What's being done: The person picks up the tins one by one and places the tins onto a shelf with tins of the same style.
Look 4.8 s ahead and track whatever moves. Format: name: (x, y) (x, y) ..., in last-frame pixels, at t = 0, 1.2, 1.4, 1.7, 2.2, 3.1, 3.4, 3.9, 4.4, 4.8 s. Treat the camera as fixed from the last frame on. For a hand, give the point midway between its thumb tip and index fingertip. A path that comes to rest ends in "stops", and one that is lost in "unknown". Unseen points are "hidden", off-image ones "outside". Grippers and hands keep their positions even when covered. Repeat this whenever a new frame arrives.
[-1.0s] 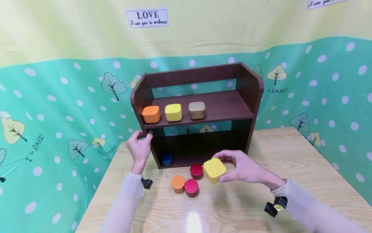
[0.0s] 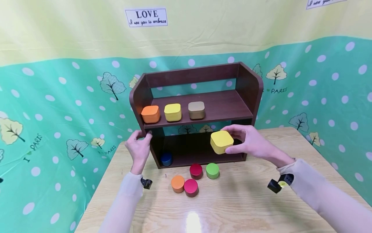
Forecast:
yellow square tin: (221, 142) (225, 117) (224, 116) (224, 113) (223, 111) stops
right hand: (221, 141) (224, 115) (224, 113) (224, 111) (224, 108) (222, 107) (222, 106) (222, 106) (228, 108) (231, 116)

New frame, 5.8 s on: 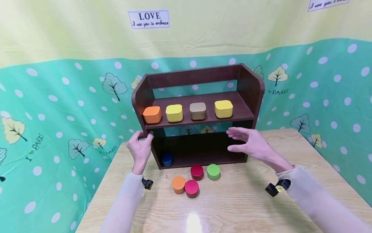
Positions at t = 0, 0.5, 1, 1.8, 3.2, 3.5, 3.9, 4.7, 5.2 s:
green round tin: (213, 172) (213, 172) (213, 172) (213, 172) (213, 170) (213, 164) (208, 157) (188, 153) (185, 153)
right hand: (226, 139) (220, 150) (217, 161) (213, 168) (210, 171) (210, 165) (206, 158) (186, 154) (182, 155)

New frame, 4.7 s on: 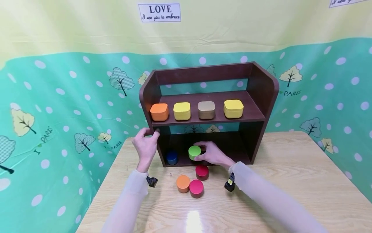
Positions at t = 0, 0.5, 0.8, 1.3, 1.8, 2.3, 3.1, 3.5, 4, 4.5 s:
right hand: (192, 153) (188, 154) (187, 155) (186, 156) (186, 155) (189, 154) (200, 157) (202, 161) (201, 166) (201, 168)

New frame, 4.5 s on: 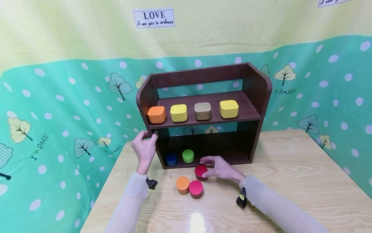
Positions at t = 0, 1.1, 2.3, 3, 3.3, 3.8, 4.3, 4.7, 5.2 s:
red round tin: (201, 173) (201, 173) (201, 174) (202, 171) (202, 169) (204, 165) (204, 162) (204, 158) (204, 157)
right hand: (199, 169) (199, 172) (199, 174) (199, 172) (200, 170) (201, 167) (202, 162) (203, 159) (202, 157)

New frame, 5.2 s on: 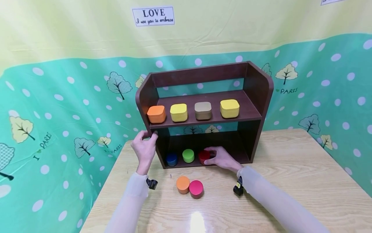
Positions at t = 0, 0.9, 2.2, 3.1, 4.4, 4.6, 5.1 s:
right hand: (202, 157) (203, 156) (204, 164) (200, 175) (195, 189) stops

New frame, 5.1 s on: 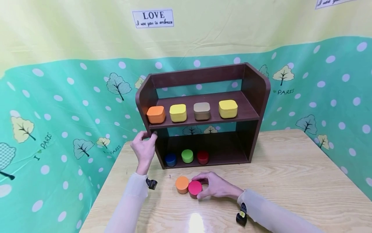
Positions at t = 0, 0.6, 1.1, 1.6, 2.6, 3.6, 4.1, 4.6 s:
red round tin: (195, 189) (196, 189) (200, 185) (204, 179) (215, 166) (219, 157) stops
right hand: (192, 190) (192, 190) (196, 186) (201, 180) (213, 167) (216, 157) stops

